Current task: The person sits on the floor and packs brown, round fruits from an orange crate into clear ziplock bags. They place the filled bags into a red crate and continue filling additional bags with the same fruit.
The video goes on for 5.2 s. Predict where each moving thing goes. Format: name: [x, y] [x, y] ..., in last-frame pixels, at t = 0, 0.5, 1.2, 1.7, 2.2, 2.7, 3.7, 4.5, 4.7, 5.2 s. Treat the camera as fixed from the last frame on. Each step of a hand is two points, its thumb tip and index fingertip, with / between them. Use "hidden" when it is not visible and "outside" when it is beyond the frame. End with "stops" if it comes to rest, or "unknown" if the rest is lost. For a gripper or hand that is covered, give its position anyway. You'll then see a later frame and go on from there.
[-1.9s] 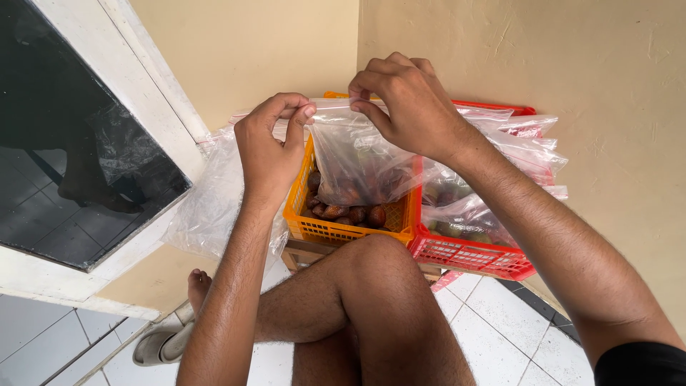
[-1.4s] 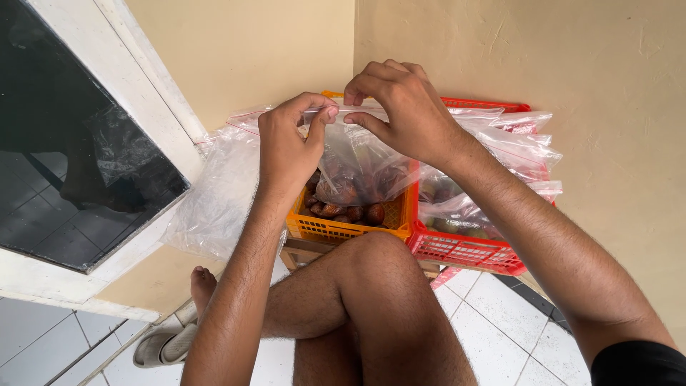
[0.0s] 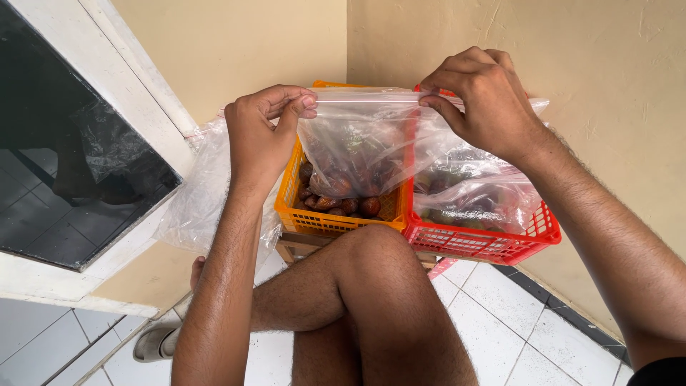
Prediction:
clear ziplock bag of brown fruit: [359, 146] [364, 142] [380, 145] [372, 153] [366, 166] [377, 150] [374, 140] [377, 139] [381, 134] [365, 104]
left hand: [301, 97]/[315, 102] [328, 104]/[291, 56] [406, 157]/[402, 152] [405, 156]/[399, 154] [400, 166]/[396, 167] [402, 160]/[397, 144] [319, 102]/[323, 104] [319, 98]/[323, 98] [314, 92]/[316, 101] [271, 38]/[274, 40]
right hand: [421, 100]/[422, 91] [442, 92]/[447, 88] [422, 104]/[426, 101] [375, 147]/[393, 113] [388, 139]/[385, 136] [402, 119]/[397, 118] [445, 104]/[457, 93] [478, 99]/[473, 89] [477, 95]/[477, 77] [472, 39]/[473, 39]

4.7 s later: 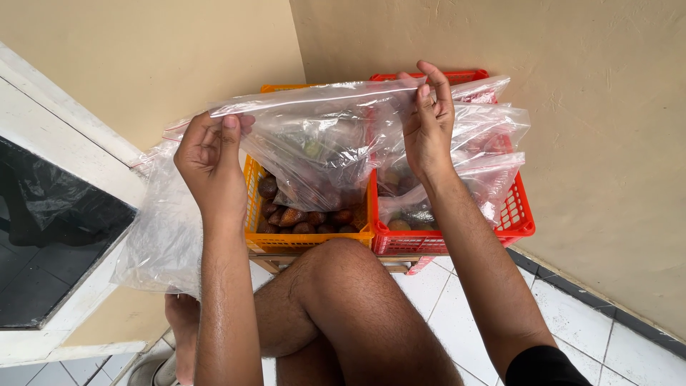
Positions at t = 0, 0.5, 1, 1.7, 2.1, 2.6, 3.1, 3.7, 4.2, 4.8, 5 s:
clear ziplock bag of brown fruit: [322, 148] [289, 122] [294, 134] [295, 146] [295, 152] [295, 154] [297, 158] [297, 161] [297, 167] [296, 176] [297, 176]
left hand: [229, 116]/[237, 124] [151, 65]/[159, 65] [172, 100]/[169, 88] [175, 102]/[172, 96] [193, 129]/[193, 120] [187, 129]/[197, 127] [200, 134]/[201, 132] [221, 152]/[216, 136] [205, 148]/[212, 142] [214, 169]/[213, 163] [208, 161]/[215, 152]
right hand: [423, 88]/[422, 67] [401, 30]/[403, 29] [362, 74]/[367, 62] [367, 67]/[368, 60] [351, 96]/[348, 78] [360, 79]/[356, 82] [353, 93]/[348, 90] [345, 110]/[344, 100] [348, 104]/[340, 105] [343, 130]/[341, 127] [349, 121]/[343, 118]

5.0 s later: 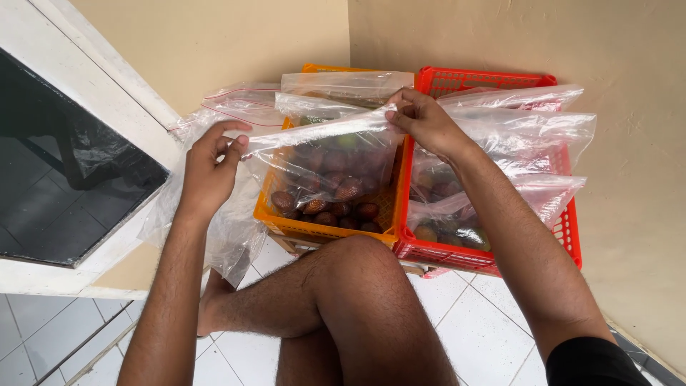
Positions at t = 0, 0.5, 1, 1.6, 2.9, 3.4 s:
clear ziplock bag of brown fruit: [327, 165] [325, 168] [327, 173] [329, 176] [312, 186] [314, 167]
left hand: [239, 139]/[248, 130] [259, 156]/[262, 149] [251, 154]/[263, 153] [266, 165]/[272, 175] [271, 174]/[272, 192] [235, 167]/[249, 158]
right hand: [390, 115]/[384, 110] [387, 125]/[383, 112] [394, 121]/[381, 123] [384, 134]/[379, 139] [343, 204]/[300, 161] [313, 197]/[303, 147]

